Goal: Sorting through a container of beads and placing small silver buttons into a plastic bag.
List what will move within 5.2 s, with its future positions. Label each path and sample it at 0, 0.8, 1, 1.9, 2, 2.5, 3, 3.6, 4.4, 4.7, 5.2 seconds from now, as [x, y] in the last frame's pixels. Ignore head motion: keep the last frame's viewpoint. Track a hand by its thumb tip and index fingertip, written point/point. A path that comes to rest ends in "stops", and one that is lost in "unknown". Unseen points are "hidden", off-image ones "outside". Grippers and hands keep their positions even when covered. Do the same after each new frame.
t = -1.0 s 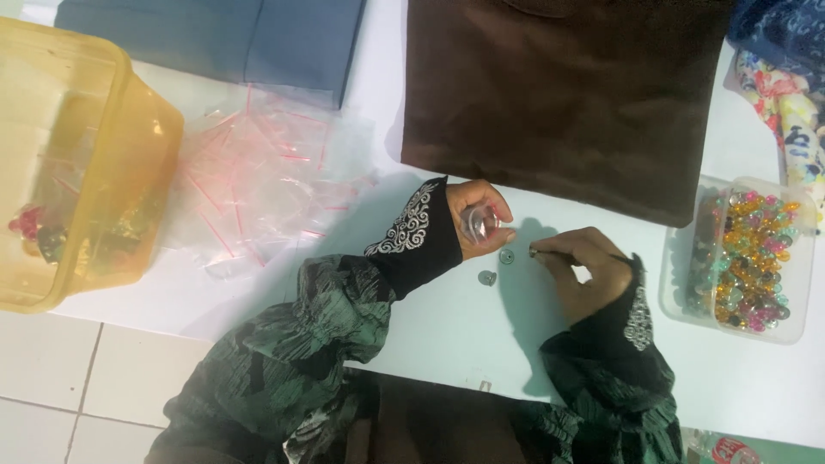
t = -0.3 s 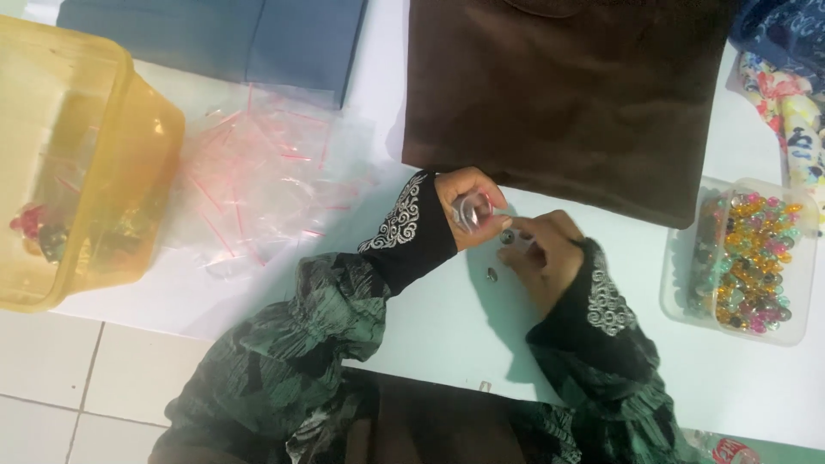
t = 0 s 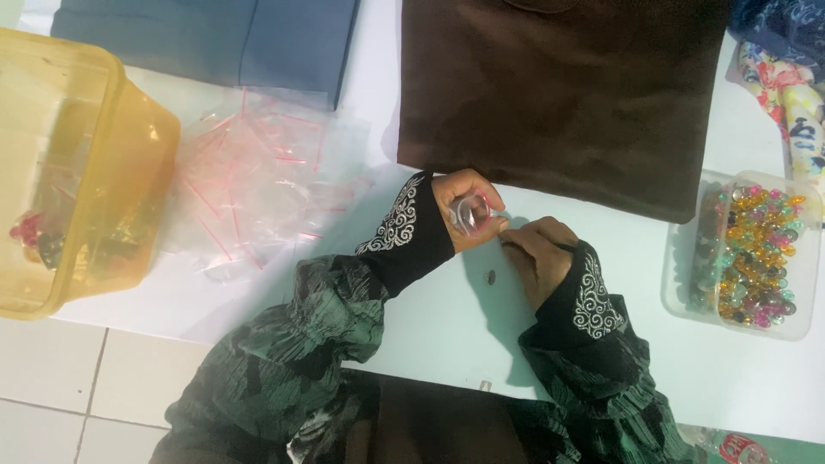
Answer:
small clear zip bag: [470, 214] [474, 220] [474, 215] [465, 207] [465, 207] [466, 211] [468, 213] [473, 218] [540, 217] [528, 210] [519, 207]
small silver button: [522, 233] [524, 229] [505, 205] hidden hidden hidden hidden hidden hidden hidden hidden
small silver button: [490, 277] [490, 277] [490, 277] [490, 277] [490, 277] [490, 277] [490, 277] [479, 213] hidden hidden hidden
left hand: [506, 222]/[501, 203] [501, 223]/[501, 207] [503, 221]/[501, 204] [500, 214]/[495, 197] [498, 213]/[494, 198] [498, 218]/[496, 200] [495, 223]/[495, 201] [498, 228]/[501, 212] [519, 237]/[526, 223] [522, 254]/[517, 222] [518, 255]/[512, 213]
right hand: [511, 244]/[504, 238] [521, 223]/[525, 212] [507, 196]/[507, 193] [501, 235]/[506, 243] [503, 248]/[498, 245] [520, 228]/[519, 225] [498, 250]/[494, 248] [494, 226]/[488, 216] [555, 208]/[567, 179] [543, 205]/[542, 209] [534, 204]/[534, 201]

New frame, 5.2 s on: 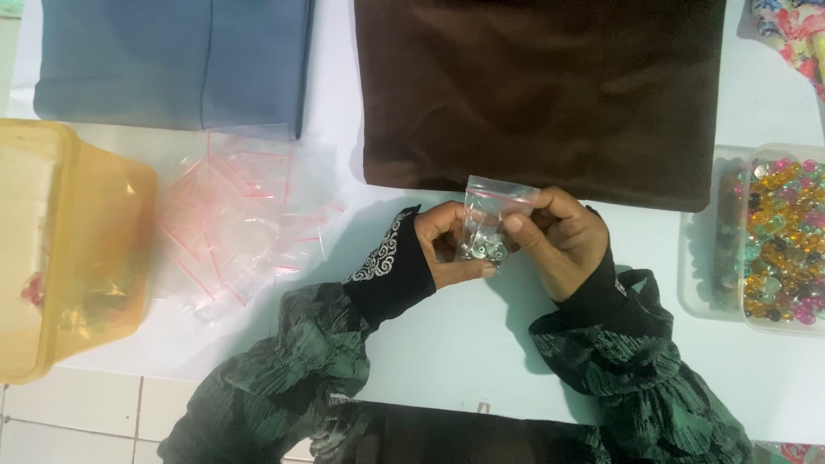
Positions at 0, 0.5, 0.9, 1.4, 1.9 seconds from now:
small clear zip bag: [492, 222] [486, 229] [479, 243] [485, 237] [484, 224]
left hand: [494, 274]/[487, 228] [487, 239]/[481, 220] [478, 228]/[477, 223] stops
right hand: [507, 218]/[508, 213] [511, 216]/[509, 223] [493, 223]/[492, 237] [489, 226]/[492, 227] [486, 230]/[490, 227]

